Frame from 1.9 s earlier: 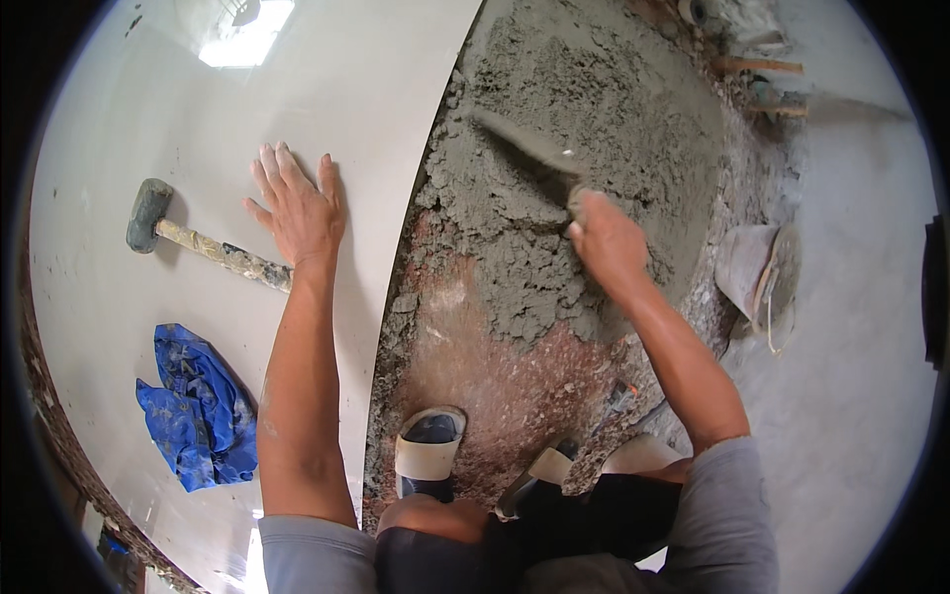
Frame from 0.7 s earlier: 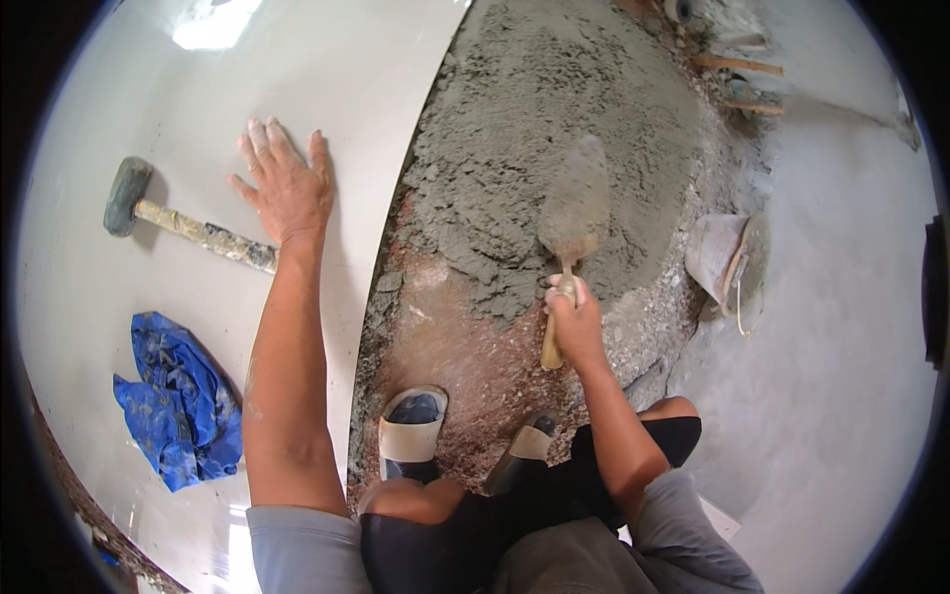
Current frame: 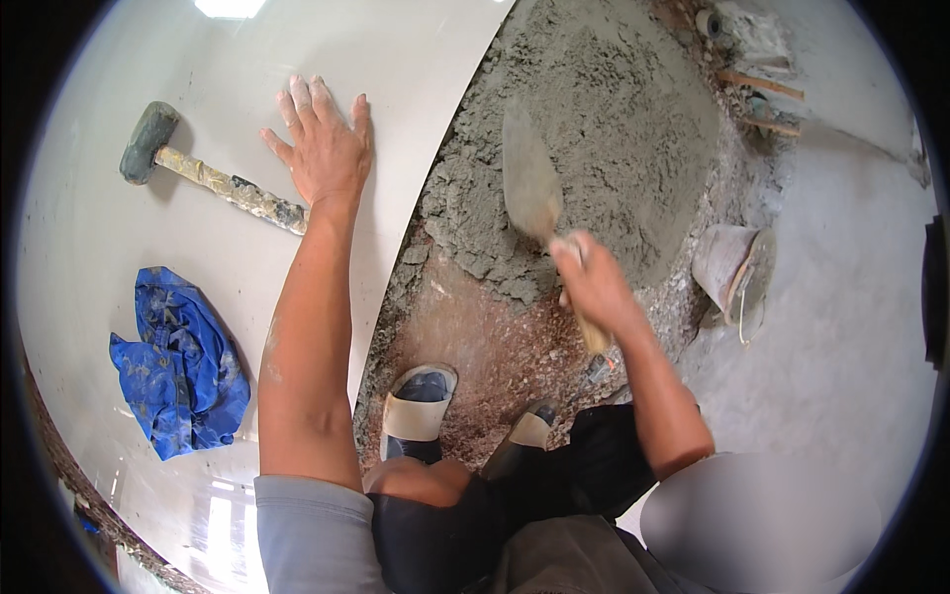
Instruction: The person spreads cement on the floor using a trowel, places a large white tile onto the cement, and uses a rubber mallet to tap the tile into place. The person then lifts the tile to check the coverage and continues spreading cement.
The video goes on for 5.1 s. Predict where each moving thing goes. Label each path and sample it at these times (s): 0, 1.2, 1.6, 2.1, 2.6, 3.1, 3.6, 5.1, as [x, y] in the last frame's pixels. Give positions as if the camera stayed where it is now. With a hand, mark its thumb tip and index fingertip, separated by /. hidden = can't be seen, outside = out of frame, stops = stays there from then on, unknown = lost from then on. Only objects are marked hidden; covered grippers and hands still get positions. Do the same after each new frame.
steel trowel with wooden handle: [542, 212] [556, 128] [571, 79] [544, 149] [510, 235] [527, 193] [481, 220] [621, 503]
right hand: [554, 245]/[559, 259] [591, 143]/[610, 145] [606, 88]/[627, 91] [570, 164]/[581, 186] [525, 259]/[526, 274] [533, 225]/[514, 231] [498, 252]/[478, 262] [608, 519]/[609, 520]

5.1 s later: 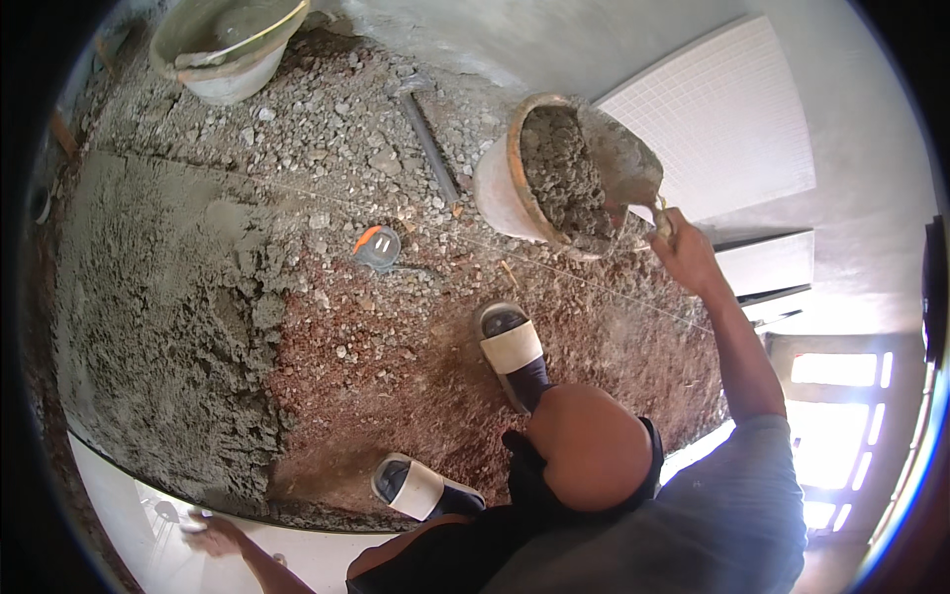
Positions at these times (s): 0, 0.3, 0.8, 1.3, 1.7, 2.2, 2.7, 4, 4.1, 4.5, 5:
steel trowel with wooden handle: [638, 196] [599, 198] [590, 230] [621, 233] [632, 218] [349, 167] [311, 209] [291, 398] [327, 369] [652, 183] [602, 199]
grey and orange tape measure: [377, 247] [377, 247] [377, 247] [374, 238] [438, 309] [471, 432] [466, 426] [466, 426] [462, 431] [450, 435] [450, 435]
left hand: [186, 510]/[176, 527] [328, 284]/[307, 232] [584, 195]/[534, 138] [429, 248]/[404, 217] [445, 328]/[434, 291] [481, 445]/[472, 412] [476, 438]/[470, 410] [480, 429]/[463, 400] [471, 429]/[456, 405] [405, 379]/[389, 356] [395, 409]/[378, 390]
right hand: [655, 235]/[663, 221] [608, 239]/[615, 222] [584, 246]/[580, 229] [620, 228]/[611, 221] [639, 246]/[628, 228] [384, 223]/[391, 194] [329, 214]/[360, 202] [317, 412]/[334, 384] [380, 380]/[394, 349] [671, 217]/[679, 211] [602, 211]/[608, 212]

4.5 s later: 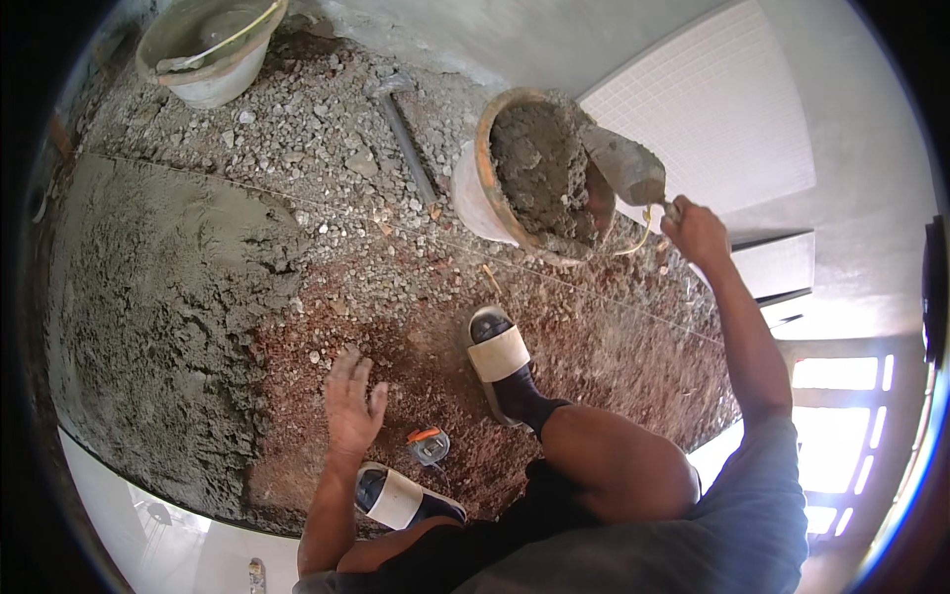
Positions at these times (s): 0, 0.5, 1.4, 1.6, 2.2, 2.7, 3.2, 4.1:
steel trowel with wooden handle: [641, 181] [588, 198] [232, 420] [244, 413] [267, 491] [265, 402] [265, 357] [181, 364]
left hand: [380, 387]/[364, 362] [370, 418]/[354, 397] [291, 566]/[286, 574] [300, 571]/[295, 585] [298, 568]/[294, 585] [300, 569]/[295, 584] stops
right hand: [662, 216]/[671, 210] [587, 211]/[594, 213] [273, 389]/[238, 387] [281, 428]/[282, 401] [284, 505]/[290, 475] [290, 418]/[297, 389] [288, 375]/[307, 352] [190, 366]/[211, 358]

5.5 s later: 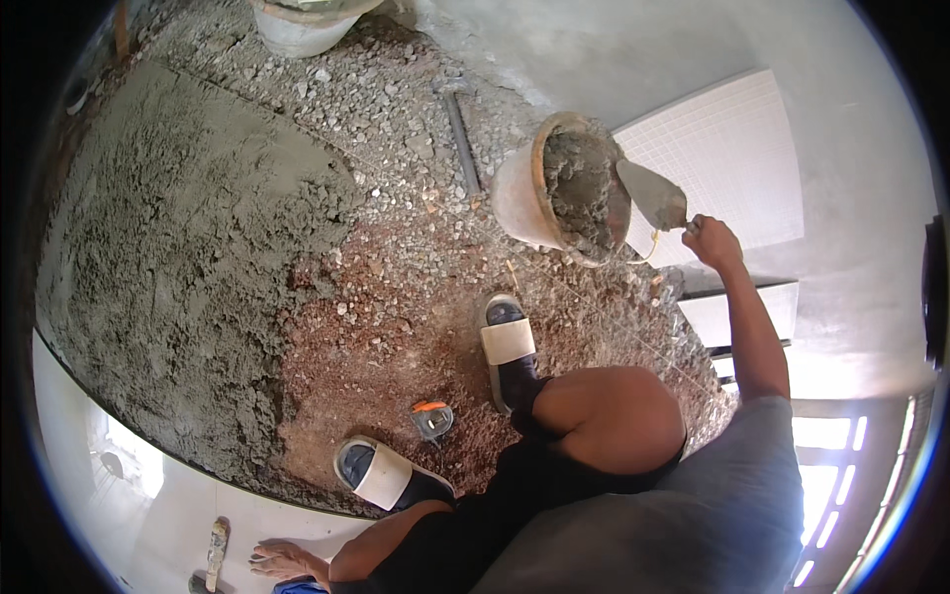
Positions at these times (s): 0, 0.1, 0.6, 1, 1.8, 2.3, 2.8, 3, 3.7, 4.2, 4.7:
steel trowel with wooden handle: [665, 208] [642, 210] [624, 219] [493, 154] [261, 386] [319, 218] [288, 197] [282, 168] [362, 199] [272, 164] [374, 184]
left hand: [268, 541]/[257, 545] [257, 547]/[247, 558] [244, 538]/[234, 554] [225, 540]/[221, 560] [234, 537]/[230, 556] stops
right hand: [685, 235]/[693, 229] [658, 231]/[666, 226] [637, 228]/[639, 231] [539, 178]/[535, 156] [285, 393]/[305, 379] [335, 233]/[355, 222] [307, 207]/[331, 201] [300, 189]/[323, 183] [368, 207]/[380, 223] [281, 181]/[302, 169] [387, 198]/[411, 200]

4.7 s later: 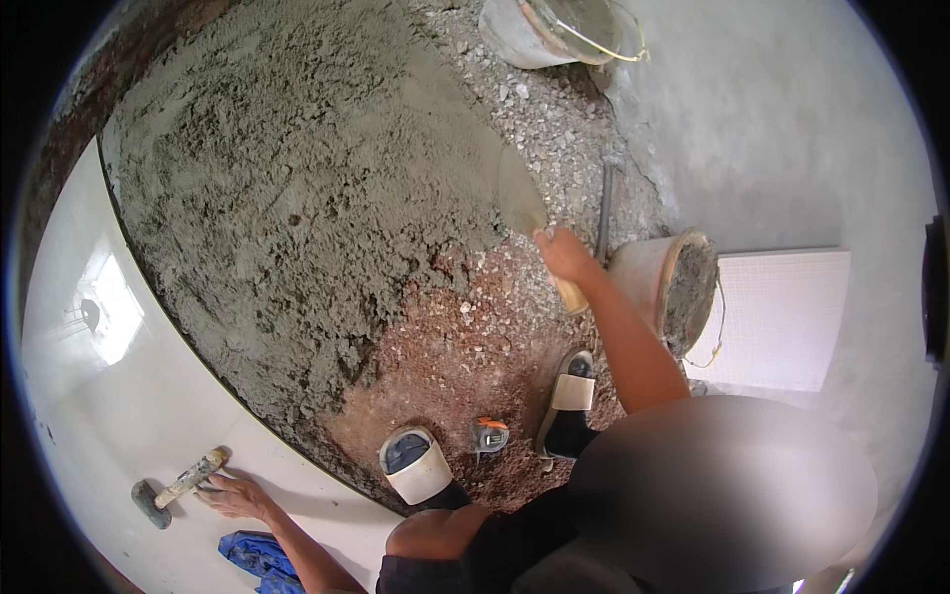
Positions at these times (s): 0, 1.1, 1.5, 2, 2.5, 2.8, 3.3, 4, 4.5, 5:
steel trowel with wooden handle: [530, 215] [516, 208] [496, 200] [377, 332] [291, 353] [300, 340] [337, 376] [322, 338] [262, 259] [217, 196]
left hand: [210, 473]/[193, 488] [215, 475]/[197, 487] [216, 475]/[198, 487] [216, 473]/[197, 486] [217, 471]/[201, 485] [219, 467]/[201, 480] [219, 464]/[200, 477] stops
right hand: [541, 234]/[551, 244] [529, 233]/[525, 246] [509, 212]/[508, 230] [409, 342]/[419, 349] [309, 385]/[329, 388] [310, 361]/[328, 364] [358, 391]/[384, 374] [352, 323]/[356, 304] [274, 226]/[279, 203] [239, 192]/[263, 172]

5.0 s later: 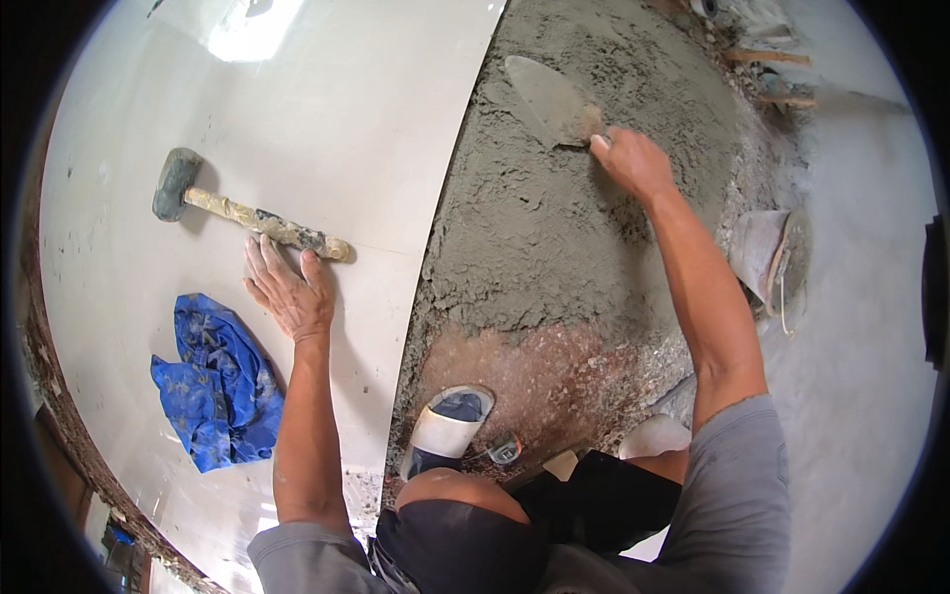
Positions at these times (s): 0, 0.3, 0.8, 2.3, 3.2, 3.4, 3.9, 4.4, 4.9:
steel trowel with wooden handle: [574, 119] [595, 138] [559, 220] [685, 494] [558, 149] [523, 140] [547, 129] [587, 99] [609, 51]
right hand: [598, 145]/[613, 155] [594, 148]/[595, 170] [577, 247]/[587, 254] [677, 510]/[671, 517] [570, 168]/[553, 190] [532, 163]/[537, 189] [568, 144]/[577, 173] [619, 114]/[633, 114] [630, 66]/[646, 82]

